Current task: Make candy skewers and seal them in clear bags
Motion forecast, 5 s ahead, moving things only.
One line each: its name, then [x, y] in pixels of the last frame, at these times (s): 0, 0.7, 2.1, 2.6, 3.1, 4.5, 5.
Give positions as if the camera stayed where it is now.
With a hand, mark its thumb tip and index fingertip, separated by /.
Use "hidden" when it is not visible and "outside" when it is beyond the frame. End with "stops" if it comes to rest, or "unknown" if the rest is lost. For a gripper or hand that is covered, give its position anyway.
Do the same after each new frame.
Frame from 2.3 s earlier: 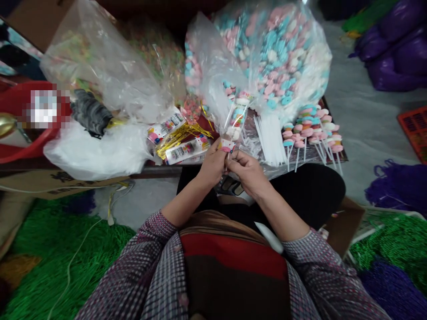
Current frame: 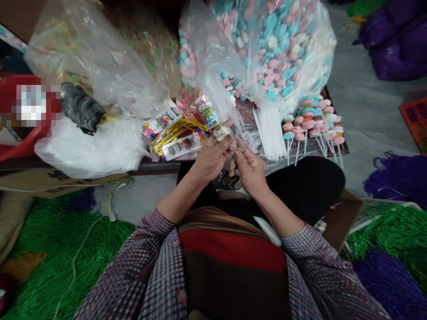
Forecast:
candy skewer in clear printed bag: [213, 122] [256, 145] [165, 112] [178, 113] [205, 117] [218, 112] [212, 111]
gold twist tie: hidden hidden [203, 108] [201, 111] [202, 136] [206, 129] [209, 134]
left hand: [231, 131]/[233, 117] [266, 173]/[257, 183] [168, 124]/[174, 137] [180, 125]/[185, 138] [201, 131]/[200, 143] [208, 127]/[207, 141] [210, 131]/[212, 137]
right hand: [233, 150]/[227, 154] [262, 147]/[238, 138] [207, 121]/[205, 124] [205, 117]/[208, 122] [203, 137]/[202, 139] [209, 132]/[211, 140] [214, 133]/[210, 138]

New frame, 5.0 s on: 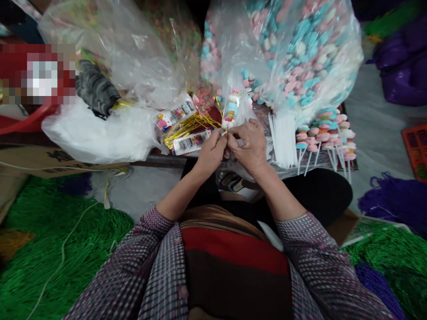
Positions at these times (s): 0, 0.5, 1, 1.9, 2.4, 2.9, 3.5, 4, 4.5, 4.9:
candy skewer in clear printed bag: [231, 109] [242, 118] [235, 145] [388, 194] hidden hidden hidden hidden hidden hidden
gold twist tie: [224, 132] [230, 134] [229, 142] [406, 172] hidden hidden hidden hidden hidden hidden
clear printed candy bag: [191, 142] [191, 142] [191, 142] [209, 136] hidden hidden [240, 149] [242, 155] [237, 146] [231, 136]
left hand: [227, 130]/[227, 137] [216, 114]/[243, 155] [231, 137]/[220, 172] [212, 136]/[213, 133] unknown
right hand: [229, 133]/[224, 137] [241, 127]/[234, 132] [234, 140]/[228, 146] [408, 166]/[408, 177] unknown

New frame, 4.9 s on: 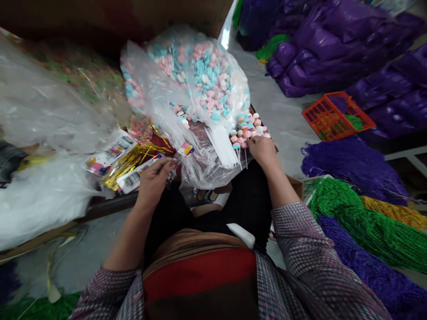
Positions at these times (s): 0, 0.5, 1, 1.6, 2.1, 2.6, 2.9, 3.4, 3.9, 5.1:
clear printed candy bag: [177, 158] [172, 162] [177, 165] [181, 168] [185, 171] [183, 169] [180, 175] [179, 154] [179, 155] [183, 143]
pink and blue candy skewer: [251, 132] [225, 140] [212, 159] [211, 166] [208, 168] [206, 169] [206, 172] [198, 162] [190, 164] [185, 144]
left hand: [172, 163]/[173, 162] [167, 163]/[170, 163] [170, 167]/[175, 164] [174, 165]/[178, 164] [178, 167]/[183, 167] [178, 166]/[181, 167] [153, 156]/[179, 156] [180, 155]/[188, 147] [177, 146]/[183, 135] [199, 165]/[195, 174]
right hand: [248, 140]/[248, 142] [240, 152]/[237, 151] [235, 163]/[231, 163] [234, 166]/[231, 166] [227, 169]/[226, 169] [226, 172]/[225, 175] [225, 174]/[224, 176] [216, 174]/[214, 178] [205, 176]/[201, 179] [205, 173]/[201, 173]

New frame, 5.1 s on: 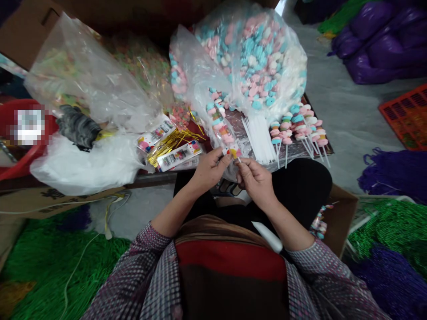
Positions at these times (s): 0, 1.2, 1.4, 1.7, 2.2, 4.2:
clear printed candy bag: [221, 129] [205, 140] [233, 152] [228, 144] [207, 133] [188, 128]
pink and blue candy skewer: [222, 131] [205, 140] [233, 152] [228, 144] [207, 133] [188, 130]
left hand: [234, 154]/[228, 163] [222, 145]/[228, 155] [233, 173]/[239, 185] [230, 160]/[225, 167] [206, 150]/[204, 158] unknown
right hand: [239, 163]/[233, 163] [238, 159]/[232, 159] [246, 149]/[229, 141] [215, 150]/[219, 142] [197, 138]/[199, 136] [193, 149]/[196, 153]

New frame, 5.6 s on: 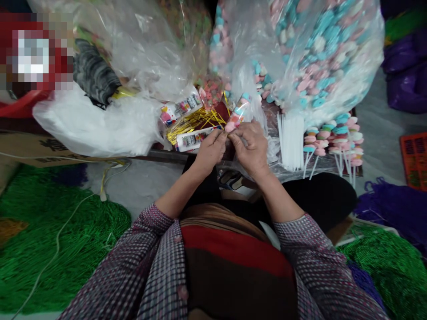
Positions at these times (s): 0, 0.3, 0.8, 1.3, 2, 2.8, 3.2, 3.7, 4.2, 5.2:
clear printed candy bag: [238, 113] [232, 115] [246, 130] [238, 139] [265, 157] hidden hidden hidden hidden hidden
pink and blue candy skewer: [238, 113] [232, 115] [246, 130] [238, 139] [265, 157] hidden hidden hidden hidden hidden
gold twist tie: [225, 132] [230, 136] [234, 144] [232, 141] [268, 142] hidden hidden hidden hidden hidden
clear printed candy bag: [193, 140] [193, 140] [193, 140] [193, 140] [193, 140] [208, 133] [252, 147] [253, 148] [261, 154] [261, 138]
right hand: [229, 133]/[228, 139] [231, 139]/[228, 144] [248, 136]/[243, 137] [241, 143]/[234, 142] [279, 138]/[273, 145] unknown

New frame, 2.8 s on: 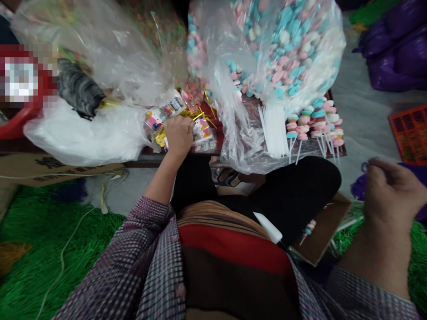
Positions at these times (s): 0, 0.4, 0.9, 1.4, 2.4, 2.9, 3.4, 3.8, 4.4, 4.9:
clear printed candy bag: [194, 132] [225, 137] [227, 138] [236, 142] [233, 128] [217, 122] [217, 134] [220, 135] [220, 141] [221, 140]
pink, green and white candy skewer: hidden hidden hidden hidden [303, 122] [307, 115] [260, 132] [261, 138] [264, 142] [268, 141]
left hand: [193, 122]/[193, 126] [226, 136]/[225, 133] [221, 132]/[211, 146] [222, 134]/[212, 146] [221, 126]/[208, 135] [203, 117]/[202, 136] [204, 118]/[204, 137] [207, 121]/[206, 135] [209, 124]/[206, 141] [211, 123]/[210, 140]

